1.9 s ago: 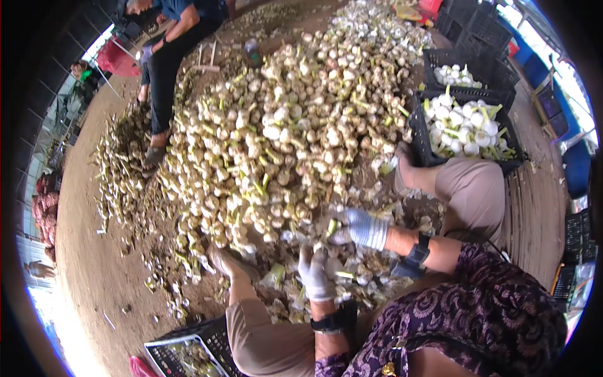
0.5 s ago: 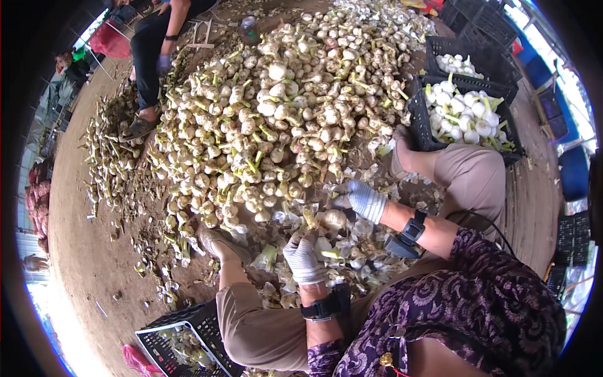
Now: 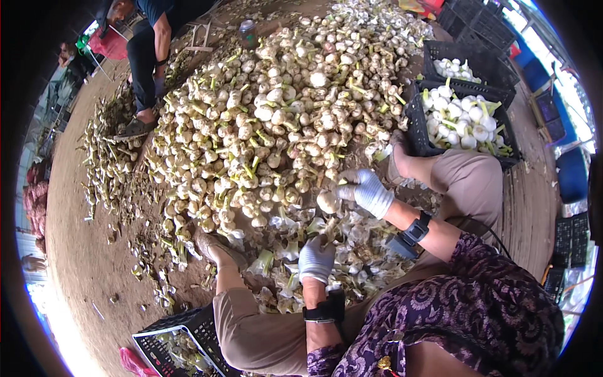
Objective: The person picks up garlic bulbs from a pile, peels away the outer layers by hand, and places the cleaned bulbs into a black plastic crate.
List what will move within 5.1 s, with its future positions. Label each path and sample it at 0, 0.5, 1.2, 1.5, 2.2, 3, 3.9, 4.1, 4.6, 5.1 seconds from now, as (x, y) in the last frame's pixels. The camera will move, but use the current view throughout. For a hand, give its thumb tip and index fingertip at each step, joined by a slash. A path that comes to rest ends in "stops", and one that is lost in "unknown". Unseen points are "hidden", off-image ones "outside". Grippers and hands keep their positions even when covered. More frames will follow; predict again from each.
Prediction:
garlic bulb with short stem: (328, 201) (323, 217) (327, 216) (328, 211) (331, 209) (336, 206) (327, 209) (393, 115) hidden hidden
peeled white garlic bulb with green stem: (326, 252) (328, 248) (331, 247) (332, 245) (334, 244) (336, 240) (339, 237) (393, 129) hidden hidden
left hand: (332, 246)/(328, 242) (318, 226)/(318, 220) (324, 229)/(324, 225) (323, 222)/(324, 220) (326, 222)/(324, 217) (328, 215)/(329, 214) (307, 217)/(308, 211) (311, 224)/(311, 223) (337, 235)/(321, 224) (332, 234)/(321, 225)
right hand: (337, 190)/(333, 186) (339, 221)/(332, 214) (341, 218)/(335, 211) (343, 218)/(336, 211) (341, 220)/(337, 214) (346, 203)/(348, 197) (350, 215)/(337, 201) (409, 121)/(405, 112) (337, 157)/(335, 153) (309, 184)/(313, 181)

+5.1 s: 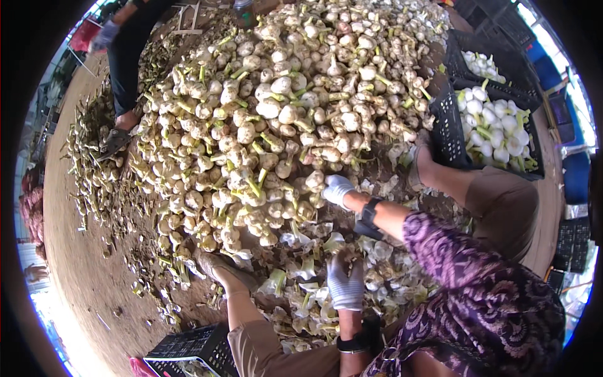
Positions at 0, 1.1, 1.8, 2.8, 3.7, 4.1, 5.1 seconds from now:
garlic bulb with long green stem: (316, 182) (345, 259) (340, 257) (349, 266) (360, 277) (371, 286) (384, 283)
left hand: (355, 262)/(341, 250) (361, 269)/(340, 254) (365, 266)/(333, 242) (364, 280)/(343, 257) (367, 288)/(360, 264) (369, 300)/(365, 271) (390, 291)/(386, 277)
right hand: (322, 194)/(325, 189) (347, 251)/(336, 228) (360, 252)/(365, 242) (379, 261)/(375, 255) (386, 268)/(376, 252) (389, 268)/(384, 257) (402, 280)/(403, 270)

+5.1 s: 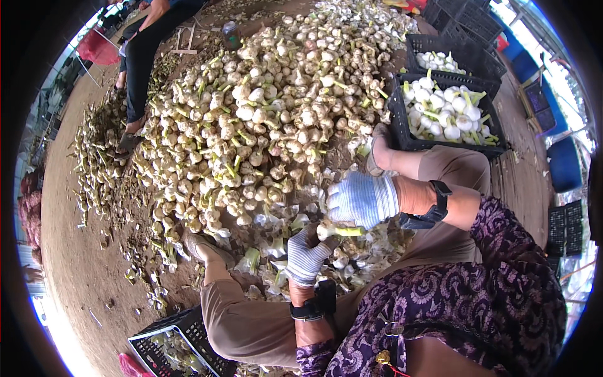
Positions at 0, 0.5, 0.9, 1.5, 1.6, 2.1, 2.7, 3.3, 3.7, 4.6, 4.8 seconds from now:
garlic bulb with long green stem: (328, 230) (328, 226) (328, 229) (308, 212) (313, 211) (314, 218) (311, 215) (313, 227) (320, 214) (315, 244) (319, 245)
left hand: (335, 239)/(332, 228) (334, 240)/(331, 225) (334, 238)/(331, 228) (321, 218)/(318, 211) (326, 220)/(316, 207) (330, 223)/(309, 209) (311, 221)/(301, 206) (287, 221)/(308, 213) (298, 216)/(291, 211) (310, 228)/(309, 221) (315, 231)/(315, 223)
right hand: (342, 224)/(343, 216) (336, 207)/(320, 202) (340, 220)/(331, 213) (337, 216)/(318, 194) (330, 216)/(318, 198) (320, 203)/(311, 189) (329, 209)/(316, 193) (325, 206)/(308, 196) (326, 197)/(321, 196) (328, 185)/(321, 181) (322, 180)/(315, 174)

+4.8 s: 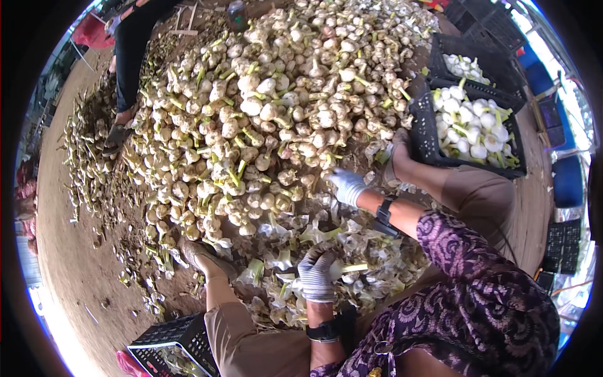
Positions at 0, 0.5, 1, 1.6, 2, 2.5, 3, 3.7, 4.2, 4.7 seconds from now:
garlic bulb with long green stem: (334, 270) hidden hidden hidden hidden hidden (327, 263) (334, 278) (340, 289) (347, 277)
small brownish garlic bulb: (325, 177) (321, 222) (334, 239) (334, 240) (332, 239) (334, 232) (321, 240) hidden hidden (339, 250)
left hand: (331, 254)/(331, 245) (328, 238)/(303, 223) (342, 249)/(321, 231) (346, 247)/(320, 230) (345, 247)/(320, 231) (342, 241)/(319, 222) (322, 252)/(314, 231) (328, 263)/(313, 236) (332, 267)/(339, 247) (342, 263)/(327, 234)
right hand: (334, 188)/(327, 181) (325, 209)/(319, 203) (334, 226)/(323, 210) (333, 230)/(323, 209) (339, 229)/(325, 212) (339, 225)/(326, 204) (332, 241)/(313, 211) (334, 244)/(313, 233) (374, 249)/(361, 239) (355, 254)/(346, 234)

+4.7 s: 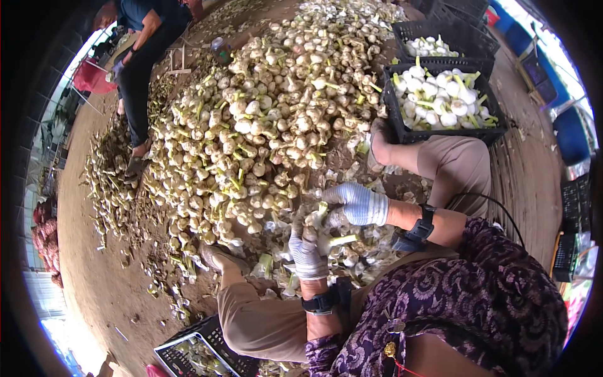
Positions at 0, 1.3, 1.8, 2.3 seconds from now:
garlic bulb with long green stem: (325, 244) (309, 240) (315, 243) hidden
small brownish garlic bulb: (314, 221) (321, 223) (325, 224) (331, 194)
left hand: (313, 228)/(305, 210) (293, 227)/(287, 227) (302, 227)/(292, 225) (331, 234)/(329, 228)
right hand: (328, 222)/(320, 208) (341, 192)/(337, 190) (333, 211)/(325, 205) (343, 189)/(340, 184)

